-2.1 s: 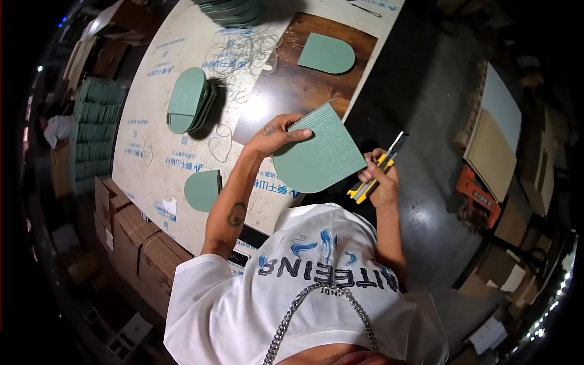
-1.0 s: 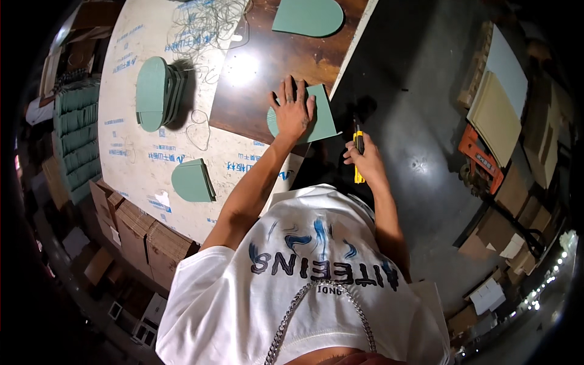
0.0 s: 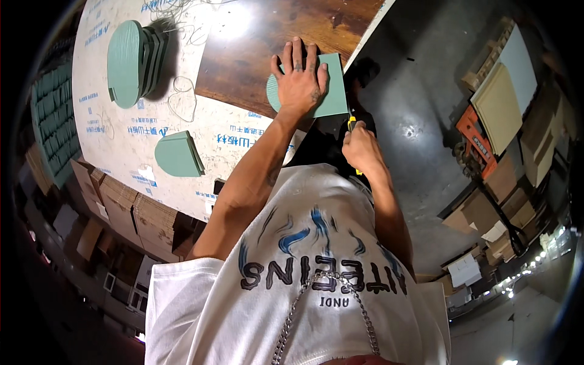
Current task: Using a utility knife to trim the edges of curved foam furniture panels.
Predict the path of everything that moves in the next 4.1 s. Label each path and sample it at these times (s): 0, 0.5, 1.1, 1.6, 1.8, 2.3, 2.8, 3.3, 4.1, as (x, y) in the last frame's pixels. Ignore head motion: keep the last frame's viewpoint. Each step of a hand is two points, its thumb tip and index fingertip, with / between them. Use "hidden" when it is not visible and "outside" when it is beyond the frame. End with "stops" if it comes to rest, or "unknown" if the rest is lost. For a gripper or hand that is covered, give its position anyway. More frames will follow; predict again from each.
green arch-shaped foam panel: (308, 87) (307, 89) (305, 87) (318, 102) (319, 147) (303, 236) (299, 247) (292, 83) (298, 140)
yellow and black utility knife: (353, 132) (353, 133) (354, 132) (385, 119) (428, 183) (441, 292) (432, 281) (378, 191) (368, 203)
left hand: (322, 67)/(312, 44) (323, 68)/(312, 44) (319, 65)/(308, 43) (320, 74)/(312, 70) (287, 112)/(292, 93) (231, 250)/(192, 207) (212, 295)/(177, 226) (292, 52)/(279, 33) (373, 176)/(369, 175)
right hand: (349, 133)/(356, 132) (346, 139)/(356, 140) (341, 126)/(347, 124) (359, 112)/(363, 97) (383, 176)/(401, 155) (381, 280)/(430, 279) (385, 277)/(417, 262) (388, 181)/(368, 171) (363, 208)/(356, 196)

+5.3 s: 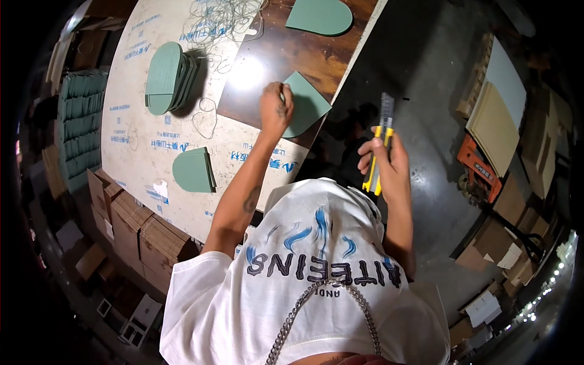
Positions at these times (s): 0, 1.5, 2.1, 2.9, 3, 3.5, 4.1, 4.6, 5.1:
green arch-shaped foam panel: (302, 105) (303, 117) (302, 116) (294, 75) (297, 79) (304, 81) (305, 85) (306, 86) (309, 88)
yellow and black utility knife: (380, 151) (349, 152) (346, 140) (342, 100) (345, 106) (369, 119) (358, 118) (352, 116) (353, 113)
left hand: (293, 89)/(291, 92) (320, 104)/(306, 87) (317, 103)/(303, 86) (276, 107)/(277, 95) (286, 113)/(287, 105) (295, 63)/(284, 52) stops
right hand: (376, 138)/(371, 132) (343, 154)/(351, 152) (333, 134)/(336, 126) (325, 91)/(326, 77) (333, 97)/(335, 87) (371, 111)/(355, 108) (360, 122)/(354, 114) (354, 129)/(355, 110) (356, 126)/(356, 106)

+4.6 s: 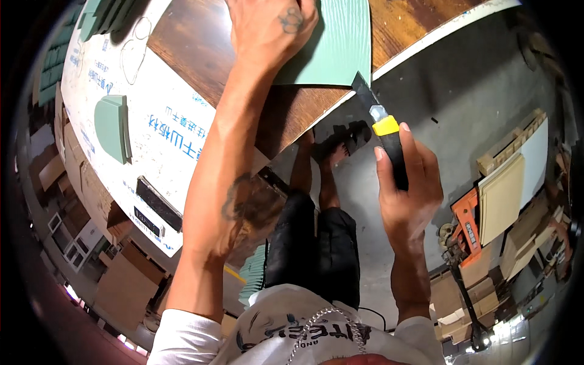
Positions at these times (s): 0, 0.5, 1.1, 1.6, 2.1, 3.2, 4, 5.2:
green arch-shaped foam panel: (327, 36) (331, 43) (325, 39) (307, 38) (304, 27) (275, 24) (286, 21) (295, 8)
yellow and black utility knife: (388, 134) (394, 129) (394, 35) (401, 79) (413, 60) (400, 49) (388, 4) outside
left hand: outside outside outside outside (294, 8)/outside (278, 4)/outside outside outside
right hand: (378, 156)/(402, 127) (385, 154)/(407, 122) (397, 54)/(408, 29) (400, 99)/(414, 75) (418, 85)/(423, 46) (410, 74)/(409, 34) (403, 20)/outside outside

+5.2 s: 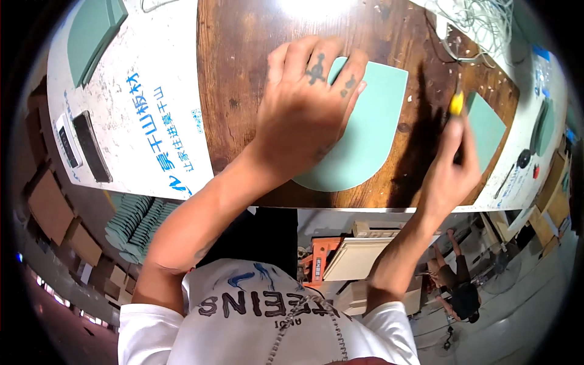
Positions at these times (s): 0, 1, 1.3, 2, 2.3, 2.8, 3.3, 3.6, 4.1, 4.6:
green arch-shaped foam panel: (347, 123) (314, 78) (321, 73) (320, 88) (324, 93) (317, 96) (312, 92) (324, 100) (327, 84) (330, 85)
yellow and black utility knife: (455, 108) (399, 201) (360, 185) (368, 186) (383, 154) (382, 161) (389, 158) (418, 113) (387, 165) (418, 120)
left hand: (355, 85)/(361, 56) (355, 38)/outside (350, 45)/(343, 6) (339, 41)/(343, 7) (338, 43)/(350, 9) (384, 78)/(402, 48) (354, 62)/(351, 25) (362, 64)/(371, 30) (361, 61)/(368, 25) (363, 57)/(374, 32)
right hand: (443, 124)/(455, 114) (387, 219)/(410, 200) (352, 205)/(374, 193) (359, 202)/(383, 189) (373, 175)/(399, 158) (376, 177)/(399, 163) (379, 177)/(403, 164) (411, 136)/(433, 121) (379, 184)/(401, 172) (409, 142)/(433, 128)

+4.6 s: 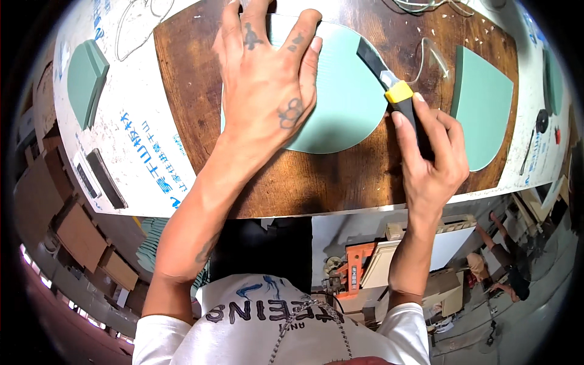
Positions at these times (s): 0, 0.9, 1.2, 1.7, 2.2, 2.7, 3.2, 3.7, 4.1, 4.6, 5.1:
green arch-shaped foam panel: (306, 86) (316, 85) (319, 89) (325, 98) (324, 88) (325, 86) (329, 84) (327, 130) (320, 153) (428, 360) outside
yellow and black utility knife: (399, 96) (397, 130) (390, 71) (384, 20) (397, 199) (370, 281) (375, 161) (363, 189) (373, 202) outside outside
left hand: (309, 45)/(311, 16) (303, 39)/(293, 7) (299, 41)/(292, 13) (316, 49)/(311, 25) (359, 76)/(374, 38) outside (290, 83)/(280, 37) (285, 157)/(278, 127) (305, 145)/(310, 107) unknown
right hand: (395, 124)/(418, 101) (392, 153)/(412, 132) (395, 97)/(409, 69) (387, 39)/(401, 20) (375, 205)/(375, 210) (362, 272)/(358, 273) (351, 159)/(361, 159) (342, 183)/(352, 182) (353, 192)/(361, 192) outside outside

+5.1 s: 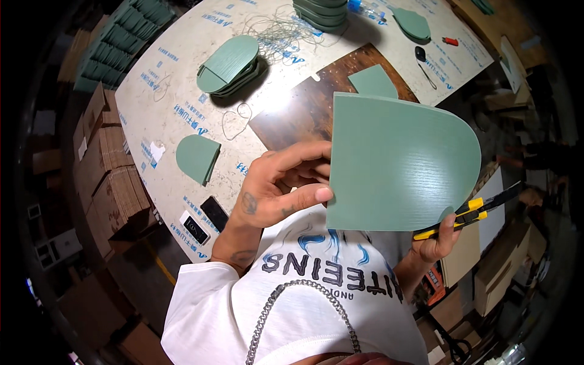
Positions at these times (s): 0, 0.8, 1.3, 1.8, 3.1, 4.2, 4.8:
green arch-shaped foam panel: (401, 164) (382, 166) (380, 164) (375, 181) (370, 157) (366, 150) (417, 28)
yellow and black utility knife: (465, 214) (466, 216) (468, 204) (477, 187) (461, 187) (434, 161) (433, 52)
left hand: (329, 196)/(341, 143) (309, 177)/(314, 136) (328, 193)/(329, 138) (282, 160)/(304, 146) (330, 239)/(335, 220) (320, 160)/(329, 147) (358, 101)/(352, 102)
right hand: (448, 219)/(453, 190) (452, 221)/(438, 211) (459, 205)/(441, 188) (465, 190)/(445, 164) (445, 185)/(442, 156) (423, 157)/(417, 145) (427, 45)/(425, 49)

